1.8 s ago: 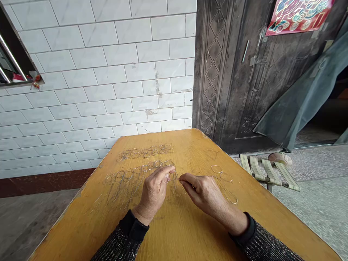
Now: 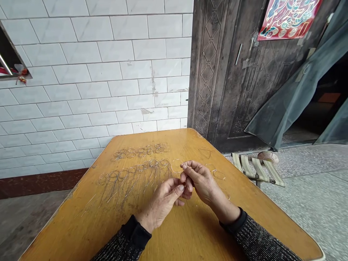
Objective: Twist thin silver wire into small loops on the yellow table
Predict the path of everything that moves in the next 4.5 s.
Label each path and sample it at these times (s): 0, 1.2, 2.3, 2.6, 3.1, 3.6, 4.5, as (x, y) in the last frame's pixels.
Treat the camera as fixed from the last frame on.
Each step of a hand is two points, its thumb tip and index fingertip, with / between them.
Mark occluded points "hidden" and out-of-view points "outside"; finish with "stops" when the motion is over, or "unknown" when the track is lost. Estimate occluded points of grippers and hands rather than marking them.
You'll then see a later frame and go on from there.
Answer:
thin silver wire: (181, 173) (183, 180) (188, 183) (188, 185) (188, 186) (177, 178) (173, 177)
left hand: (185, 185)/(187, 186) (188, 188)/(190, 194) (192, 200)/(191, 196) (193, 206)/(191, 196) (193, 208)/(192, 196) (174, 176)/(175, 177) (171, 176)/(172, 180)
right hand: (183, 164)/(184, 170) (181, 171)/(187, 178) (186, 169)/(190, 174) (186, 168)/(191, 173) (186, 169)/(189, 174) (179, 176)/(183, 182) (176, 177)/(178, 180)

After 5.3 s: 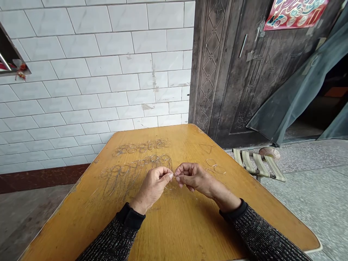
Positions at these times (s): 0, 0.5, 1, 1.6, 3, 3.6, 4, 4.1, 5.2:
thin silver wire: (173, 177) (173, 179) (158, 170) (156, 166) hidden hidden hidden hidden hidden
thin silver wire: hidden (225, 186) (225, 186) hidden (222, 181) (200, 181) (190, 189) (189, 189) (183, 172)
left hand: (173, 174)/(173, 179) (173, 176)/(171, 182) (157, 163)/(156, 169) (154, 159)/(153, 158) (169, 175)/(175, 176) (180, 179)/(182, 177) (182, 179)/(183, 184) (181, 179)/(183, 183) (174, 177)/(171, 182)
right hand: (175, 179)/(177, 177) (179, 183)/(179, 185) (176, 179)/(179, 183) (181, 170)/(184, 174) (210, 170)/(214, 172) (194, 171)/(198, 175) (185, 174)/(187, 177) (185, 174)/(185, 176) (193, 175)/(196, 177)

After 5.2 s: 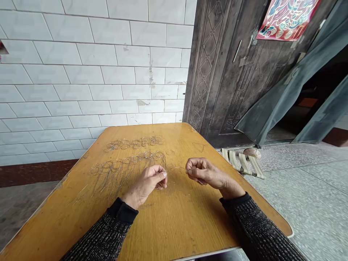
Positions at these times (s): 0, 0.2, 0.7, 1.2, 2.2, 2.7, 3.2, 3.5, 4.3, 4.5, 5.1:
thin silver wire: (177, 168) (173, 165) (168, 164) (168, 168) (162, 169) (164, 172) (168, 183) (165, 186) (166, 177) (166, 173) (167, 176)
left hand: (169, 174)/(165, 179) (166, 169)/(163, 172) (163, 165)/(161, 161) (166, 166)/(164, 165) (156, 158)/(154, 161) (152, 156)/(150, 158) (162, 163)/(161, 165) (163, 164)/(162, 167) (163, 165)/(161, 170) (161, 163)/(160, 163) (167, 169)/(168, 170)
right hand: (187, 172)/(190, 173) (186, 170)/(180, 168) (176, 172)/(173, 170) (174, 175)/(171, 172) (172, 178)/(171, 178) (170, 182)/(171, 183) (168, 183)/(169, 190) (165, 187)/(170, 193) (167, 179)/(167, 182) (168, 177)/(170, 179) (169, 181)/(170, 185)

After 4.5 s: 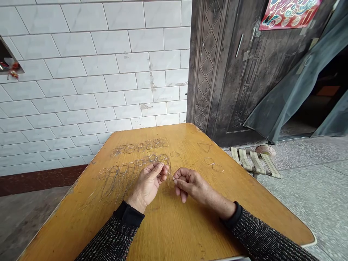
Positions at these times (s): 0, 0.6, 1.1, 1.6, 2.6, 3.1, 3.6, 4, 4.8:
thin silver wire: (170, 176) (171, 179) (170, 169) (172, 176) (174, 177) (175, 174) (178, 173) (174, 174) (180, 177)
left hand: (165, 166)/(164, 166) (170, 172)/(172, 173) (159, 160)/(164, 162) (159, 162)/(159, 175) (173, 176)/(178, 174) (173, 177)/(180, 175) (173, 176)/(180, 175) (170, 170)/(173, 171) (175, 173)/(175, 170)
right hand: (173, 180)/(175, 182) (174, 183)/(175, 188) (185, 177)/(186, 184) (180, 178)/(182, 183) (178, 176)/(183, 182) (179, 177)/(183, 184) (181, 175)/(184, 185) (178, 176)/(181, 185) (178, 170)/(177, 176)

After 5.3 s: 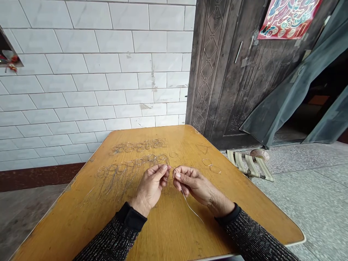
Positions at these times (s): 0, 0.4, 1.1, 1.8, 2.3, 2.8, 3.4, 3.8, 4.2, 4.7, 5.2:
thin silver wire: (179, 185) (177, 180) (182, 178) (186, 179) (186, 177) (182, 173) (182, 173) (188, 173) (189, 172) (187, 170) (181, 160)
left hand: (169, 167)/(170, 170) (168, 166)/(168, 169) (179, 178)/(184, 184) (187, 191)/(186, 191) (188, 192)/(186, 194) (183, 180)/(182, 186) (184, 179)/(181, 187) (186, 183)/(181, 188) (185, 184)/(182, 189) (183, 184)/(180, 191) (179, 181)/(179, 188)
right hand: (176, 174)/(177, 182) (176, 173)/(177, 182) (183, 162)/(182, 169) (185, 162)/(185, 168) (187, 159)/(188, 165) (182, 162)/(182, 169) (181, 162)/(182, 170) (187, 157)/(187, 164) (190, 154)/(190, 161) (190, 154)/(189, 161) (179, 165)/(176, 165)

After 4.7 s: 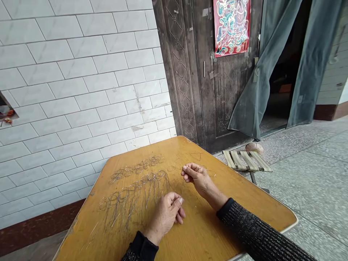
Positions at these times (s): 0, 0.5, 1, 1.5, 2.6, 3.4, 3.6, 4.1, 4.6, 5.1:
thin silver wire: (182, 181) (175, 174) (173, 167) (172, 171) (175, 172) stops
thin silver wire: (209, 173) (209, 173) (209, 173) (209, 173) (209, 173) (209, 173) (209, 173) (210, 172) (209, 172) (172, 190)
left hand: (184, 197)/(183, 204) (179, 194)/(181, 202) (181, 200)/(184, 209) (183, 202)/(189, 211) (183, 202)/(188, 211) (182, 202)/(187, 211) (183, 201)/(186, 209) (181, 199)/(185, 209) (180, 197)/(183, 207) (164, 183)/(168, 184)
right hand: (183, 166)/(184, 173) (175, 178)/(173, 180) (176, 168)/(177, 170) (177, 171)/(175, 173) (181, 169)/(179, 171) (195, 157)/(193, 159) (209, 160)/(209, 161) (212, 171)/(210, 171) (211, 170)/(209, 169) (177, 191)/(177, 195)

